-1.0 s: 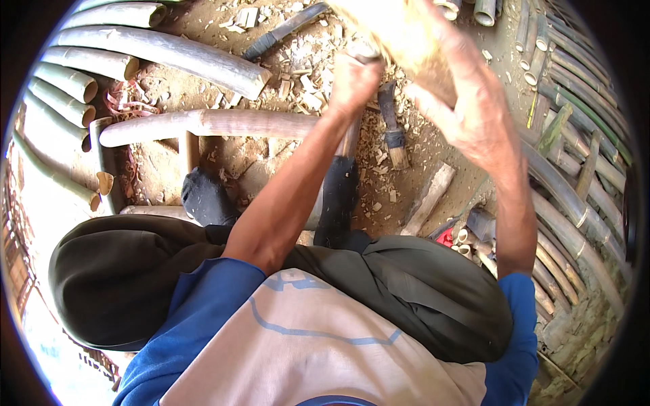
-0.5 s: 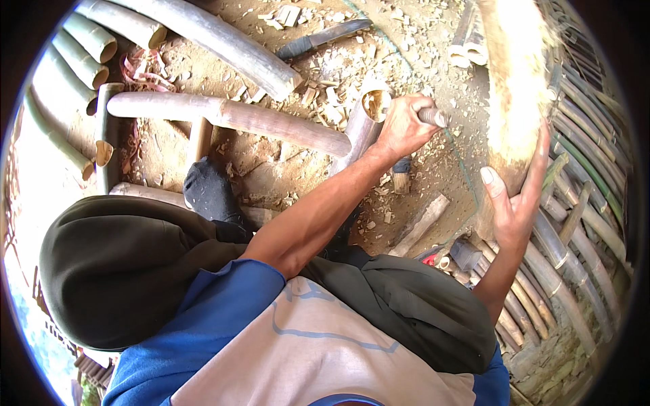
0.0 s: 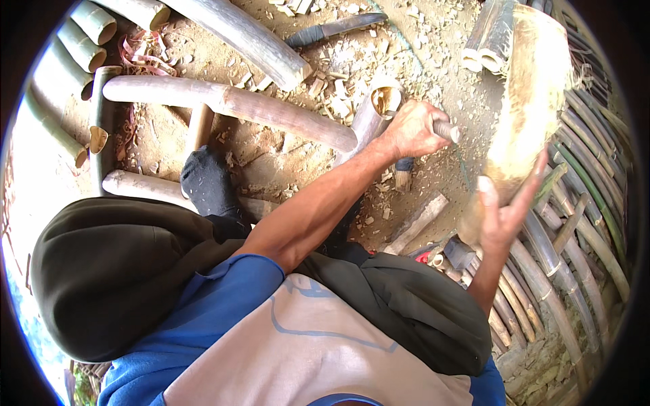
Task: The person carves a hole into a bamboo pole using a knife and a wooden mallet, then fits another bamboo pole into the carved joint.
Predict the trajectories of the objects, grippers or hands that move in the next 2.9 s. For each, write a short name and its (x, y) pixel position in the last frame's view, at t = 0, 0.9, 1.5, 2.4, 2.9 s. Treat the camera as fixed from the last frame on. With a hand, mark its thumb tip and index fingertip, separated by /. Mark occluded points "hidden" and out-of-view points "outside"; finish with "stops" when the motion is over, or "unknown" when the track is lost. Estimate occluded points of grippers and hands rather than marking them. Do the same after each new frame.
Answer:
wooden mallet: (523, 117) (446, 122) stops
wooden-handled carving tool: (443, 129) (411, 20) hidden hidden hidden
left hand: (445, 139)/(443, 132) (437, 39)/(439, 37) (374, 88)/(378, 89) (327, 17)/(315, 42) (222, 8)/(231, 15)
right hand: (480, 175)/(534, 142) (436, 154)/(460, 141) (383, 192)/(396, 174) (350, 71)/(349, 69) (255, 66)/(268, 26)

